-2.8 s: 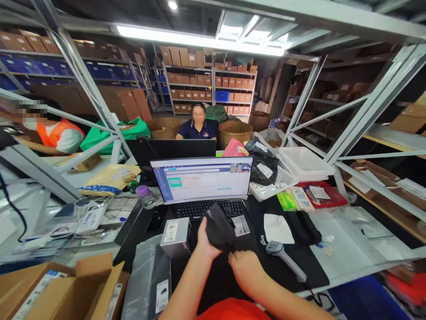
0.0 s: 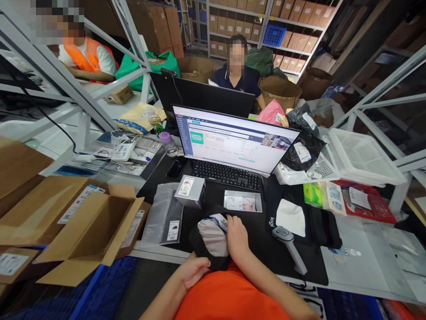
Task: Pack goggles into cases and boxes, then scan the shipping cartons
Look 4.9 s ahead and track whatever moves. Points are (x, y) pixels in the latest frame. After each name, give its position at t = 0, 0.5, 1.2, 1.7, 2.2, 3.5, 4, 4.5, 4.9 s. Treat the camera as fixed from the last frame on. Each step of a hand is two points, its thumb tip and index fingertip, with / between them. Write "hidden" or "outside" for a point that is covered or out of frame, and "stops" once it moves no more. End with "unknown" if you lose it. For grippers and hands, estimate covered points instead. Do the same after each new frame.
black zippered goggle case: hidden (208, 241) (210, 238) (211, 237) (213, 237) (215, 236) (218, 233) (219, 240) (216, 220)
gray pouch with blue drawstring: (213, 235) (212, 234) (214, 232) (214, 232) (213, 233) (220, 222) (256, 218) (267, 228) (253, 231)
right hand: (232, 226)/(226, 218) (228, 229)/(221, 224) (232, 229)/(223, 224) (227, 227)/(223, 230) (249, 196)/(246, 198) (224, 238)/(225, 213) (256, 218)/(254, 214) (268, 224)/(266, 223) (254, 230)/(251, 223)

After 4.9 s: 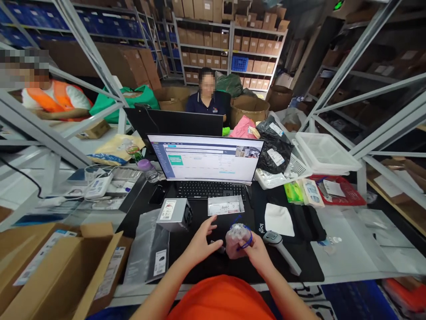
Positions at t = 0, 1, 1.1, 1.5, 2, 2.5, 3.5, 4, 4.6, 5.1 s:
gray pouch with blue drawstring: (237, 241) (184, 273) (183, 267) (177, 267) (177, 261) (179, 267) (192, 259) (190, 257) (199, 242) (194, 240)
pink mirrored goggles: hidden hidden hidden hidden hidden hidden hidden hidden (257, 226) (209, 231)
left hand: (220, 243)/(218, 219) (183, 282)/(178, 284) (177, 276)/(174, 274) (190, 276)/(181, 245) (186, 267)/(182, 243) (176, 278)/(191, 253) (170, 259)/(186, 253) (177, 258)/(182, 256) (190, 252)/(182, 239) (190, 241)/(192, 222)
right hand: (236, 240)/(235, 234) (208, 273)/(202, 275) (210, 268)/(207, 271) (201, 268)/(197, 271) (199, 280)/(191, 280) (199, 261)/(190, 256) (208, 263)/(211, 261) (212, 260)/(216, 263) (271, 240)/(271, 241) (225, 247)/(225, 240)

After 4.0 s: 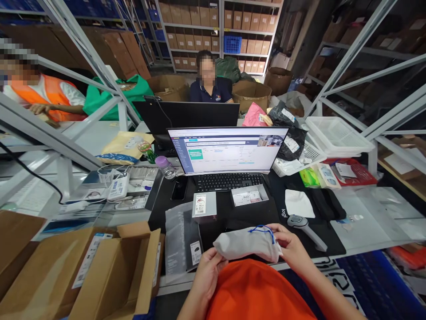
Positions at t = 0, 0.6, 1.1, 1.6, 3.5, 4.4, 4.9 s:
gray pouch with blue drawstring: (246, 244) (235, 230) (224, 238) stops
pink mirrored goggles: hidden (298, 211) (258, 220) (255, 217) (266, 218) (255, 216) (256, 217)
white cleaning cloth: (299, 204) (299, 204) (299, 204) (299, 204) (296, 204) (301, 199) (264, 233)
left hand: (225, 246)/(225, 244) (227, 239)/(215, 229) (243, 230)/(233, 213) (240, 214)/(236, 214) (265, 230)/(263, 211) (251, 228)/(249, 205) (251, 227)/(249, 204)
right hand: (264, 245)/(266, 247) (317, 223)/(314, 223) (280, 232)/(276, 226) (279, 227)/(280, 232) (286, 193)/(284, 188) (307, 189)/(305, 194) (278, 238)/(269, 235)

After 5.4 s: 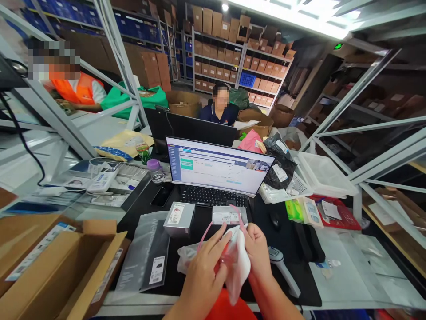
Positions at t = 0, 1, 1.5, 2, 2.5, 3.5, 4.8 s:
pink mirrored goggles: (223, 246) (224, 237) (224, 238) (218, 241) (214, 256) stops
white cleaning cloth: (237, 264) (223, 256) (225, 256) (218, 253) (249, 246) (228, 267) (229, 274)
left hand: (218, 256)/(232, 233) (215, 258)/(217, 228) (218, 257)/(223, 228) (212, 253)/(216, 225) (196, 263)/(220, 240) (214, 252)/(220, 251) (213, 248)/(220, 252)
right hand: (241, 228)/(252, 245) (228, 245)/(239, 268) (227, 241)/(250, 248) (215, 252)/(232, 275) (262, 239)/(272, 254) (221, 257)/(236, 262) (227, 276)/(251, 278)

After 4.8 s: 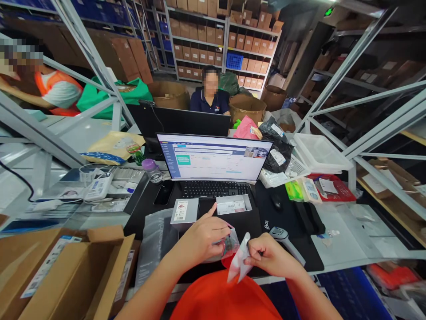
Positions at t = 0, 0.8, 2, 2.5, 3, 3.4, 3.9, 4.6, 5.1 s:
pink mirrored goggles: (227, 246) (236, 226) (231, 221) (233, 219) (233, 226) (235, 233) (239, 237) (233, 241) (239, 246)
white cleaning cloth: (240, 259) (241, 242) (231, 230) (228, 232) (227, 236) (273, 229) (300, 231) (241, 265) (254, 286)
left hand: (222, 238)/(230, 240) (236, 243)/(236, 233) (230, 236)/(235, 232) (230, 236)/(231, 234) (225, 237)/(228, 240) (226, 240)/(225, 250) (229, 240)/(230, 249) (234, 249)/(234, 258) (241, 254)/(242, 262)
right hand: (240, 261)/(261, 259) (238, 246)/(255, 261) (245, 211)/(258, 226) (237, 224)/(252, 242) (231, 232)/(248, 249) (274, 232)/(293, 250) (296, 242)/(302, 248) (235, 254)/(255, 246) (245, 266)/(263, 252)

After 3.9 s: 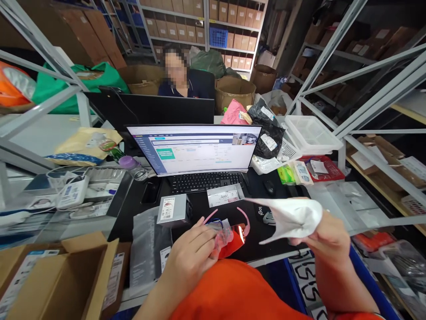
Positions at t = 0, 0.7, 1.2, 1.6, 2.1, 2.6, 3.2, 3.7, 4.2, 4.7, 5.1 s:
pink mirrored goggles: (226, 236) (222, 239) (228, 243) (226, 243) (228, 237) (228, 218) (224, 228) (225, 237) (237, 249) (231, 243) (231, 239)
white cleaning cloth: (292, 219) (234, 259) (247, 277) (250, 244) (283, 202) stops
left hand: (214, 241)/(217, 250) (222, 247)/(223, 256) (230, 252)/(231, 259) (217, 246)/(220, 255) (211, 244)/(216, 252) (234, 224)/(229, 227) (203, 220)/(192, 203) (204, 226)/(206, 226) (216, 245)/(219, 248) (220, 270)/(217, 273) (216, 259)/(213, 266)
right hand: (286, 236)/(292, 241) (222, 255)/(244, 243) (232, 266)/(252, 248) (253, 233)/(268, 223) (282, 201)/(285, 204) (230, 241)/(224, 236) (254, 229)/(246, 229) (255, 230)/(246, 229) (257, 232)/(250, 231) (244, 221)/(240, 220) (243, 216)/(240, 219)

